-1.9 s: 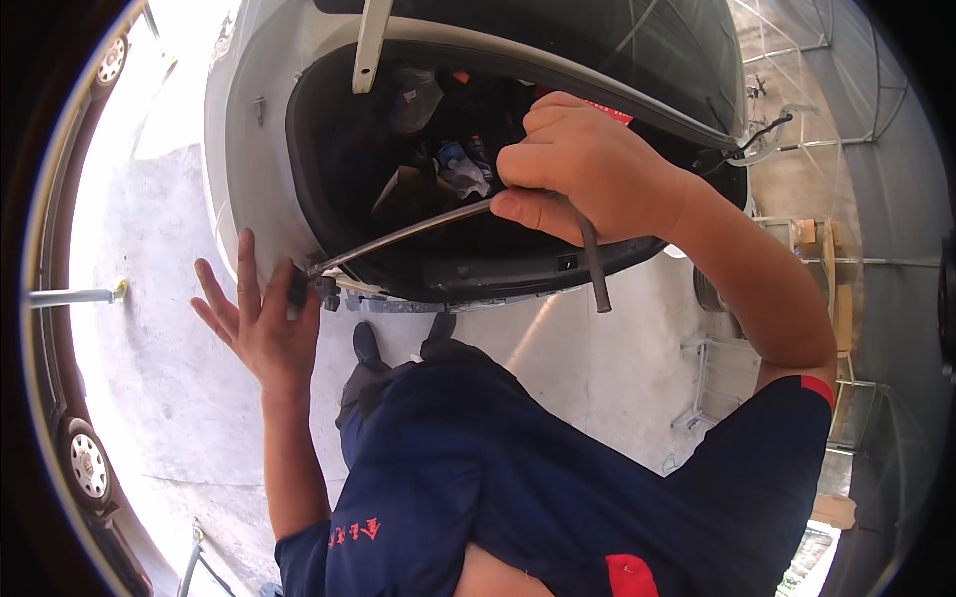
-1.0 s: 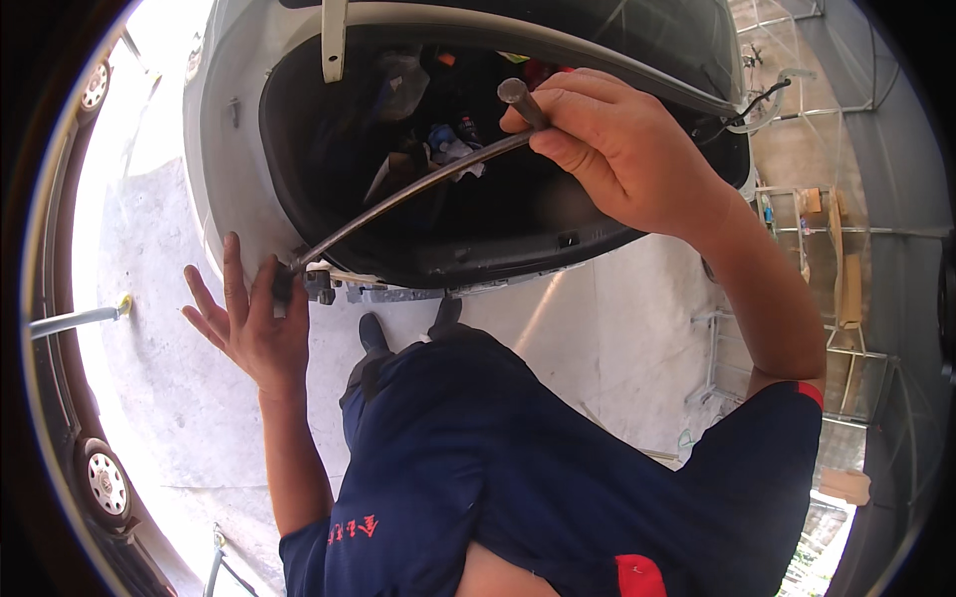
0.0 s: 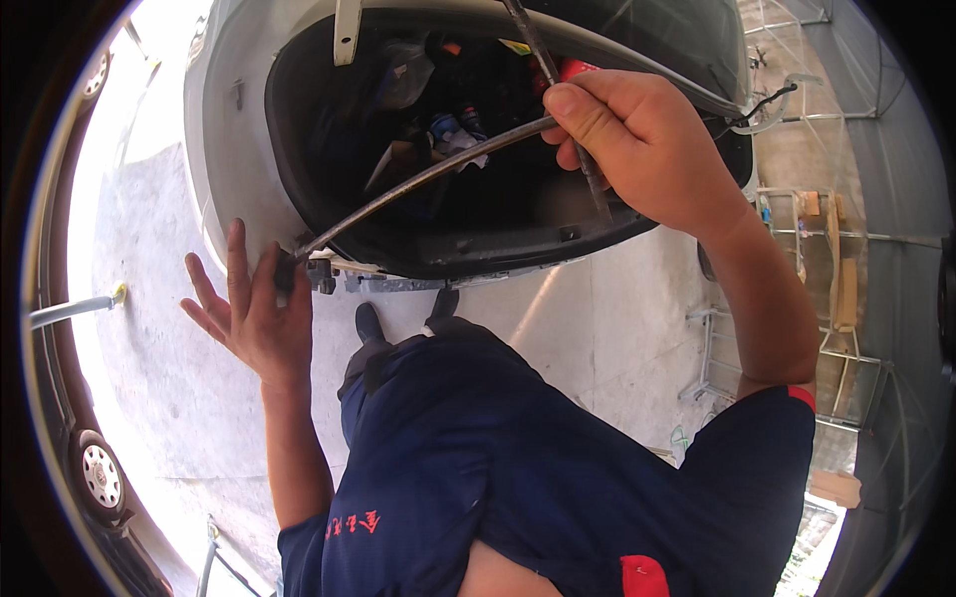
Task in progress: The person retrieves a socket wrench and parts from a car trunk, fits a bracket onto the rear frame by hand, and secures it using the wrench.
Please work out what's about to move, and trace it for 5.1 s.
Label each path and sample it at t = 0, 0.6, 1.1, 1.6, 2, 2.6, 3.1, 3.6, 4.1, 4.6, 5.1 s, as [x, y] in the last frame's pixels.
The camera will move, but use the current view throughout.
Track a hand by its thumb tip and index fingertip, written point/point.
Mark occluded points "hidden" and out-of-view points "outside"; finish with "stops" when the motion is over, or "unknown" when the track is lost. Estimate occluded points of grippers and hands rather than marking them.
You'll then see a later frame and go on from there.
T-handle socket wrench: [445, 166] [544, 172] [542, 165] [481, 192] hidden hidden hidden hidden hidden hidden hidden
open blue cardboard box: [393, 167] [393, 167] [393, 167] [393, 167] [421, 177] [579, 165] [597, 182] [599, 178] [620, 192] [602, 188] [600, 184]
long dark blue product box: hidden hidden hidden [387, 99] [387, 99] [387, 99] [343, 131] [444, 115] [535, 150] [475, 124] [518, 147]
left hand: [293, 262]/[278, 246] [281, 269]/[270, 250] [250, 297]/[238, 269] [257, 303]/[242, 275] [270, 288]/[251, 259] [409, 191]/[400, 181] [325, 130]/[333, 128] [444, 135]/[438, 138] [517, 184]/[515, 185] [458, 156]/[456, 160] [497, 181]/[497, 183]
right hand: [546, 95]/[555, 131] [642, 127]/[619, 147] [551, 176]/[547, 173] [471, 196]/[477, 195] [445, 199]/[445, 198] [587, 201]/[582, 203] [610, 226]/[603, 221] [613, 221]/[605, 215] [635, 225]/[626, 224] [620, 221]/[611, 222] [618, 217]/[609, 218]

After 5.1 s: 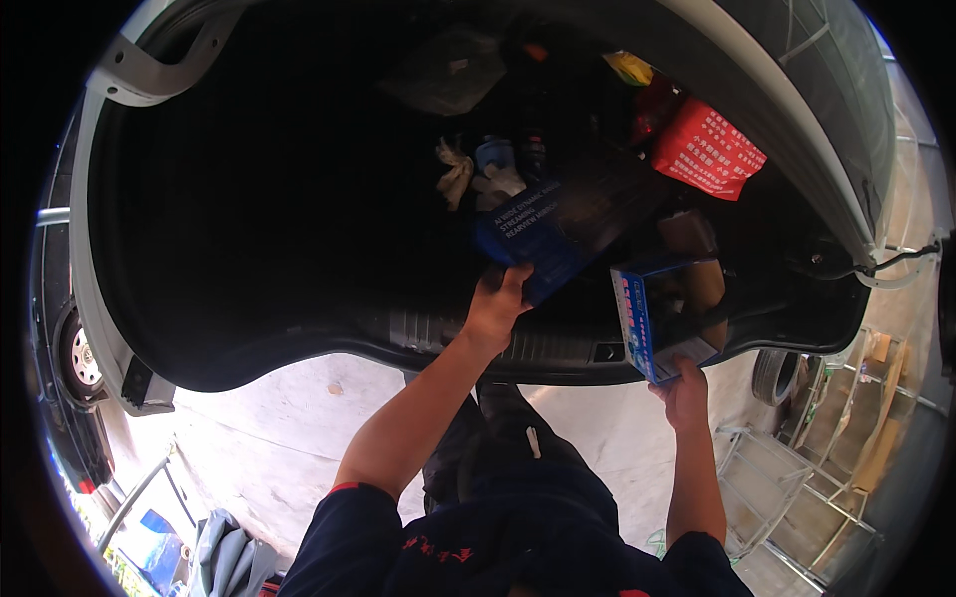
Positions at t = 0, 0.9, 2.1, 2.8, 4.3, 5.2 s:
open blue cardboard box: [671, 316] [642, 304] [355, 198] [379, 202] stops
long dark blue product box: [571, 221] [455, 125] [462, 113] stops
black trunk floor mat: [441, 261] [441, 261] [441, 261] [441, 261] [683, 140] [639, 238]
left hand: [524, 262]/[528, 262] [404, 156]/[419, 151] [363, 409]/[372, 396] [592, 354]/[603, 347] [736, 214]/[743, 201] [706, 301]/[702, 284]
right hand: [679, 356]/[667, 350] [654, 342]/[643, 338] [373, 234]/[376, 238] [707, 356]/[707, 344] [709, 262]/[706, 255] [703, 300]/[699, 310]

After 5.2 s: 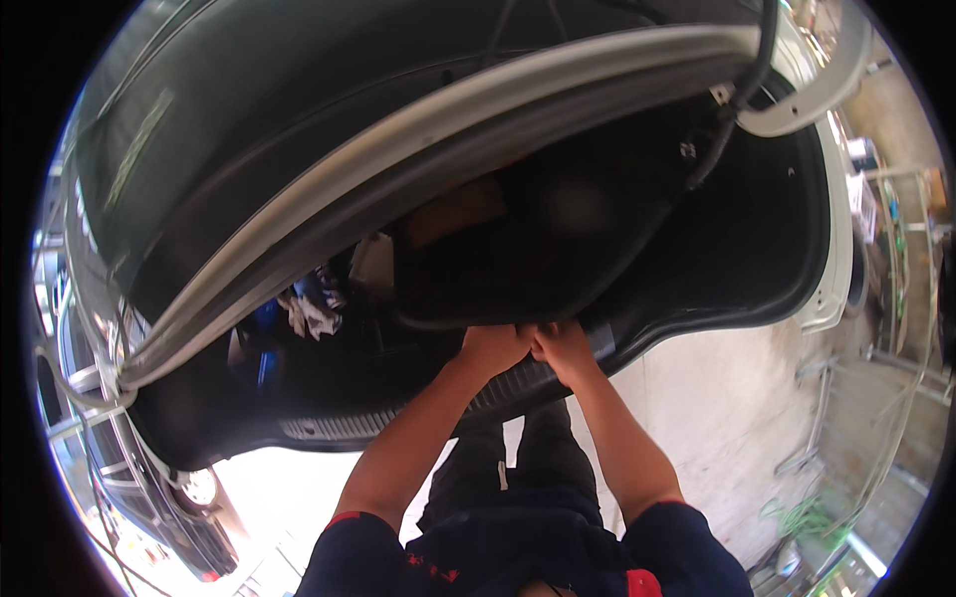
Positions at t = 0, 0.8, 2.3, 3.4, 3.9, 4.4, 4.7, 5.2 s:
black trunk floor mat: [478, 269] [435, 303] stops
small black bracket: hidden [385, 430] [470, 443] [789, 321] [825, 316] [841, 310] [816, 295] [803, 311]
left hand: [529, 319]/[523, 298] [384, 427]/[388, 407] [461, 448]/[474, 428] [790, 317]/[786, 290] [805, 306]/[808, 290] [819, 310]/[820, 285] [798, 328]/[799, 304] [799, 338]/[805, 308]
right hand: [532, 317]/[534, 331] [383, 425]/[371, 413] [535, 333]/[540, 323] [865, 355]/[861, 352] [856, 303]/[847, 314] [866, 306]/[855, 307] [834, 293]/[824, 279] [827, 288]/[818, 286]

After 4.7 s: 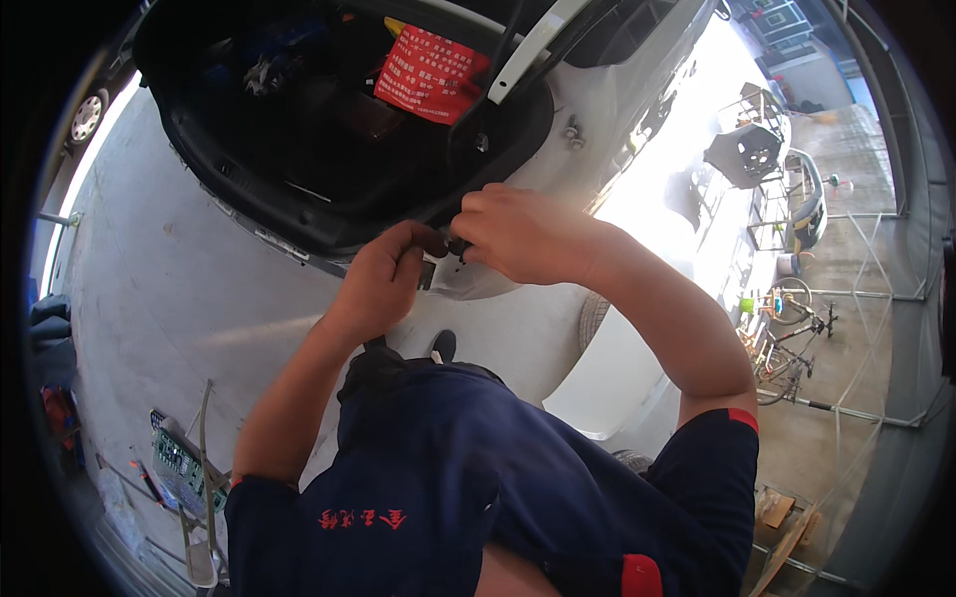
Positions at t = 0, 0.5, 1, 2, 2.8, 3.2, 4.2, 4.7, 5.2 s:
small black bracket: [454, 245] [436, 255] [441, 259] [436, 262] [436, 268] [439, 267] [432, 271] [440, 268] [443, 263]
left hand: [416, 252]/[437, 245] [414, 268]/[440, 255] [435, 279]/[442, 257] [445, 271]/[431, 269] [442, 277]/[428, 261] [440, 274]/[423, 267] [444, 275]/[422, 257] [444, 284]/[426, 256] [436, 285]/[420, 257]
right hand: [473, 259]/[472, 241] [475, 260]/[471, 259] [464, 265]/[467, 256] [464, 240]/[456, 251] [458, 238]/[448, 247] [449, 240]/[442, 250] [456, 248]/[442, 257] stops

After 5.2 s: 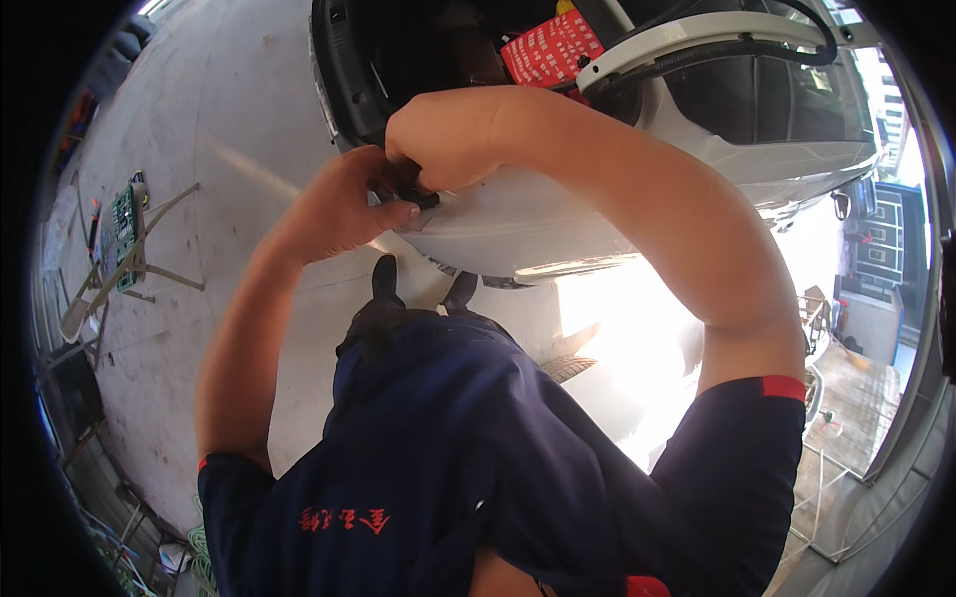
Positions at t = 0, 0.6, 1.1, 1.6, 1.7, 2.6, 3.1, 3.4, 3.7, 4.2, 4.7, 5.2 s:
right hand: [433, 181]/[422, 179] [428, 188]/[419, 182] [426, 189]/[420, 185] [432, 187]/[435, 182] [433, 187]/[434, 185] [436, 181]/[438, 187] [428, 187]/[438, 187] [436, 179]/[440, 187] [438, 181]/[444, 187] [430, 187]/[443, 187] [434, 184]/[444, 187] [441, 181]/[450, 186]

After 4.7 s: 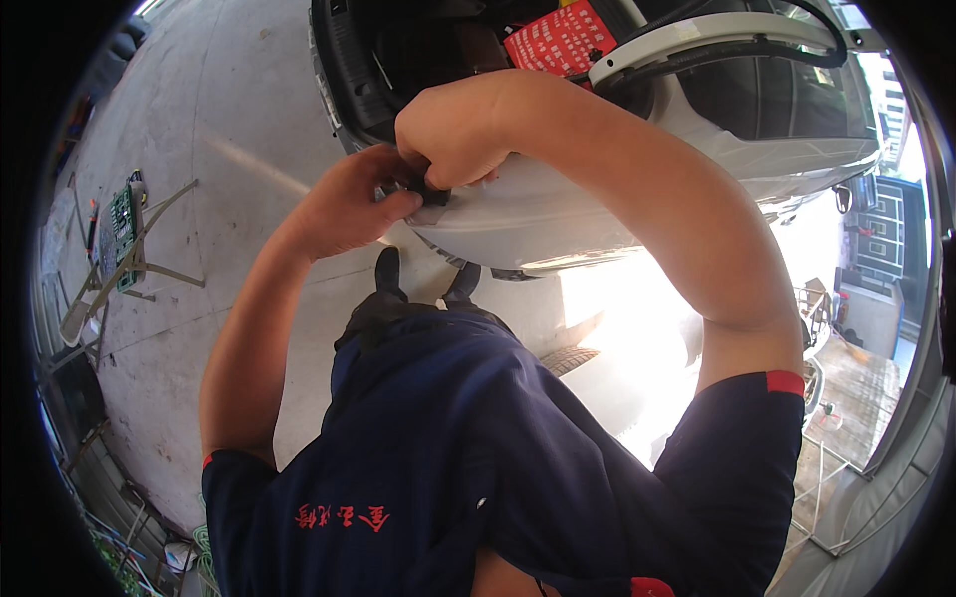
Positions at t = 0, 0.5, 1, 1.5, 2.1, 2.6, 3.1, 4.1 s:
left hand: [411, 199]/[422, 175] [410, 198]/[423, 177] [410, 197]/[422, 177] [418, 203]/[408, 195] [420, 203]/[416, 179] [400, 202]/[413, 173] [383, 161]/[398, 138] [399, 50]/[408, 45]
right hand: [447, 175]/[457, 178] [455, 172]/[464, 177] [452, 170]/[455, 177] [468, 178]/[459, 177] [473, 177]/[452, 180] [471, 182]/[462, 190] [485, 165]/[490, 162] [347, 265]/[355, 244]

